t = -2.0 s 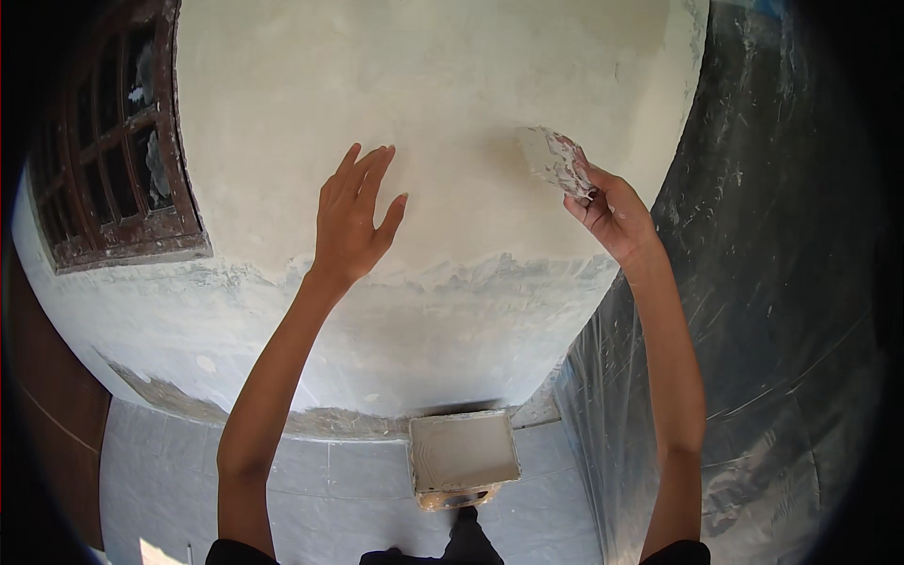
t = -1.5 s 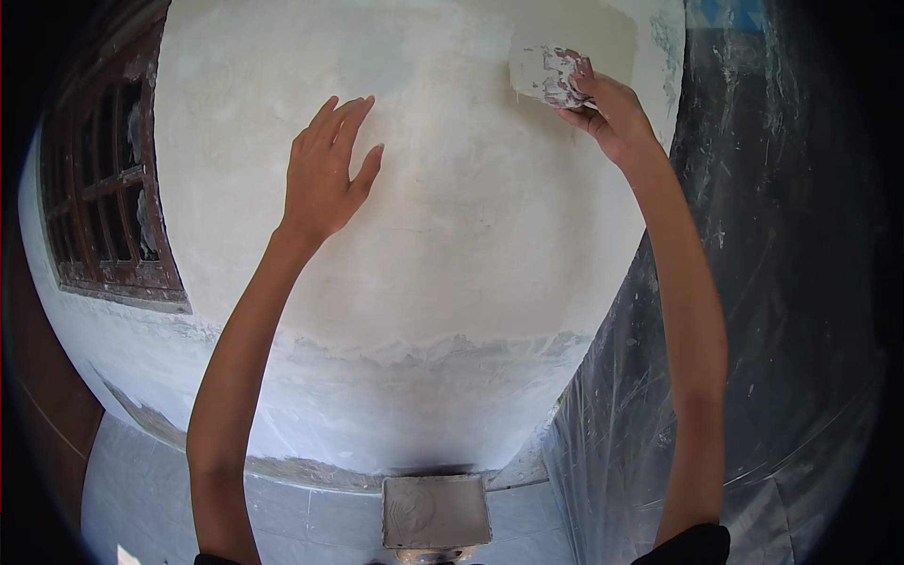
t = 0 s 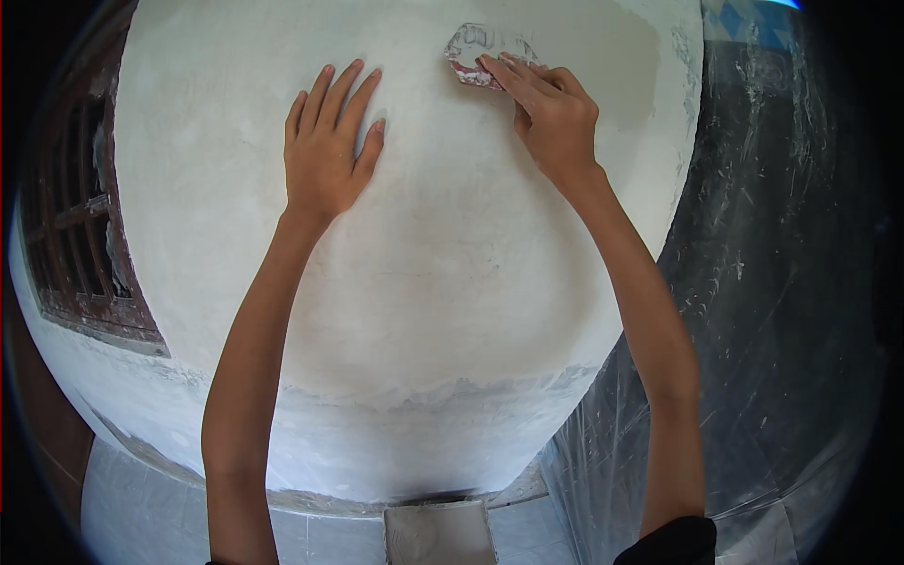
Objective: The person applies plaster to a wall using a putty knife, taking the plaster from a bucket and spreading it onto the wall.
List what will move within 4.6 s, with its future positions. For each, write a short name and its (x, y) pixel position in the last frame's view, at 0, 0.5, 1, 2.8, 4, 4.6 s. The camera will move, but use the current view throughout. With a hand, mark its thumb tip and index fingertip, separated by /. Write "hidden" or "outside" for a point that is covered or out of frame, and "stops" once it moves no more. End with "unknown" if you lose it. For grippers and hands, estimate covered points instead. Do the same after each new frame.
red plaster-covered putty knife: (489, 58) (492, 85) (502, 114) (517, 46) (505, 110) (527, 91)
right hand: (530, 94)/(490, 57) (530, 120)/(489, 87) (535, 154)/(496, 118) (554, 84)/(518, 46) (539, 135)/(508, 99) (554, 137)/(525, 93)

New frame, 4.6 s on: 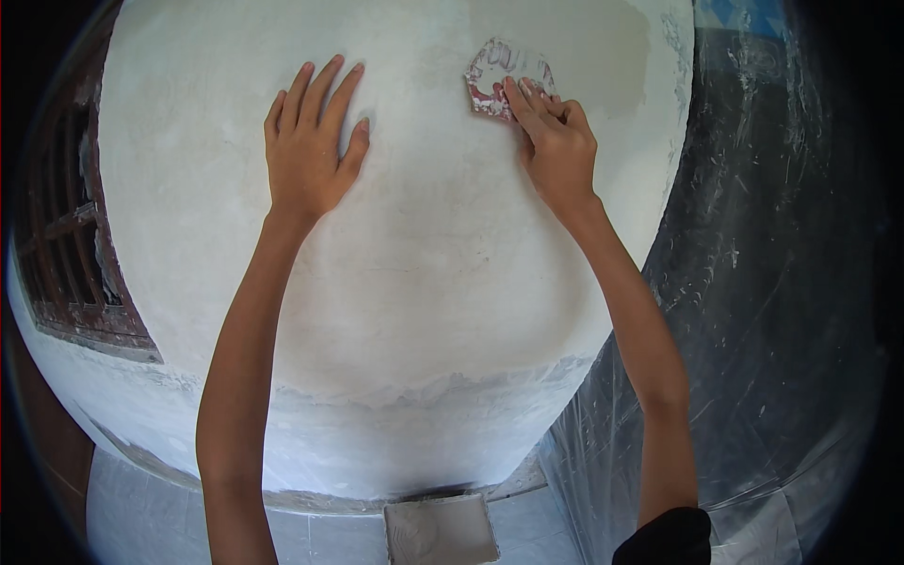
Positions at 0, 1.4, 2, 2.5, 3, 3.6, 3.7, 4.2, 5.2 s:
red plaster-covered putty knife: (508, 79) (567, 30) (534, 32) (579, 20) (569, 13) (550, 29) (599, 34) (586, 27) (542, 41)
right hand: (538, 126)/(506, 81) (582, 43)/(598, 28) (563, 35)/(576, 18) (588, 27)/(602, 18) (583, 13)/(596, 5) (572, 34)/(584, 24) (602, 41)/(620, 35) (593, 37)/(606, 28) (569, 48)/(582, 41)

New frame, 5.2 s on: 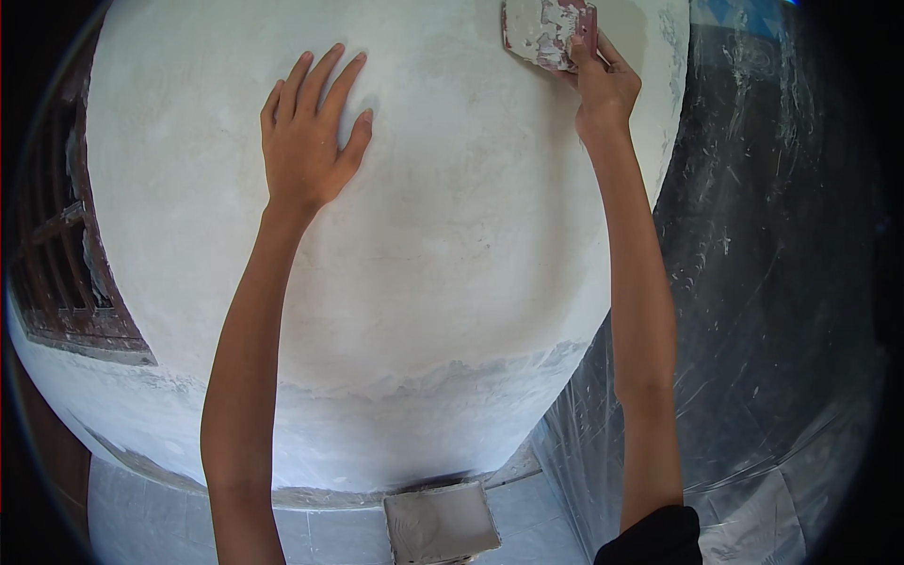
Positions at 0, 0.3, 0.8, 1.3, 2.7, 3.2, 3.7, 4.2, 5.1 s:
red plaster-covered putty knife: (548, 32) (618, 62) (617, 52) (540, 237) (422, 523) (402, 508) (411, 558) (415, 557) (419, 553)
right hand: (576, 41)/(587, 34) (623, 68)/(635, 65) (629, 65)/(640, 61) (559, 247)/(566, 228) (427, 527)/(429, 517) (408, 509)/(405, 502) (427, 554)/(411, 550) (421, 553)/(413, 549) (419, 550)/(412, 546)

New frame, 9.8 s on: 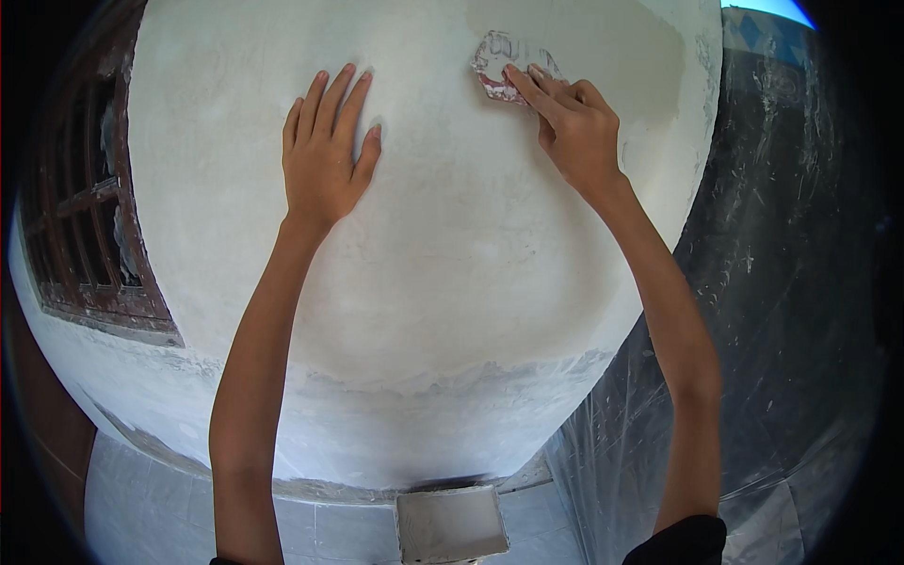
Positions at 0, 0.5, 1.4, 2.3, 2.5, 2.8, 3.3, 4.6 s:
red plaster-covered putty knife: (513, 68) (524, 96) outside outside (507, 71) outside (539, 21) (529, 22)
right hand: (556, 101)/(514, 66) (562, 124)/(526, 86) (518, 27)/outside (574, 14)/outside (547, 103)/(509, 65) (573, 10)/outside (574, 65)/(545, 18) (567, 26)/(574, 16)

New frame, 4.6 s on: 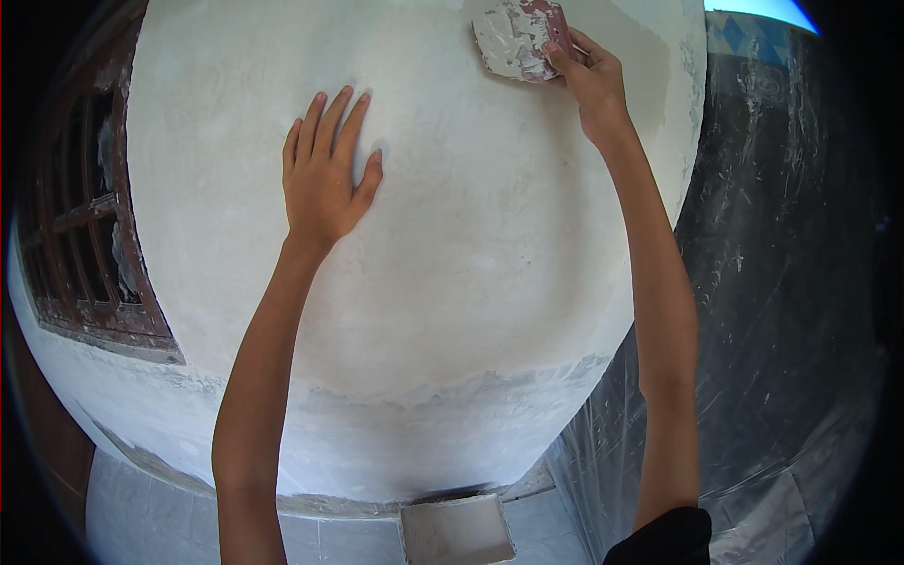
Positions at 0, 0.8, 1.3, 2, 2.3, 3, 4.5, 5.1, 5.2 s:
red plaster-covered putty knife: (521, 40) (536, 48) (523, 33) (607, 31) (546, 14) (607, 18) (549, 7) (507, 10) (547, 11)
right hand: (558, 43)/(564, 32) (565, 53)/(574, 38) (552, 39)/(563, 28) (605, 37)/(622, 34) (563, 23)/(579, 19) (610, 28)/(623, 26) (571, 14)/(581, 10) (542, 7)/outside (569, 13)/(583, 11)

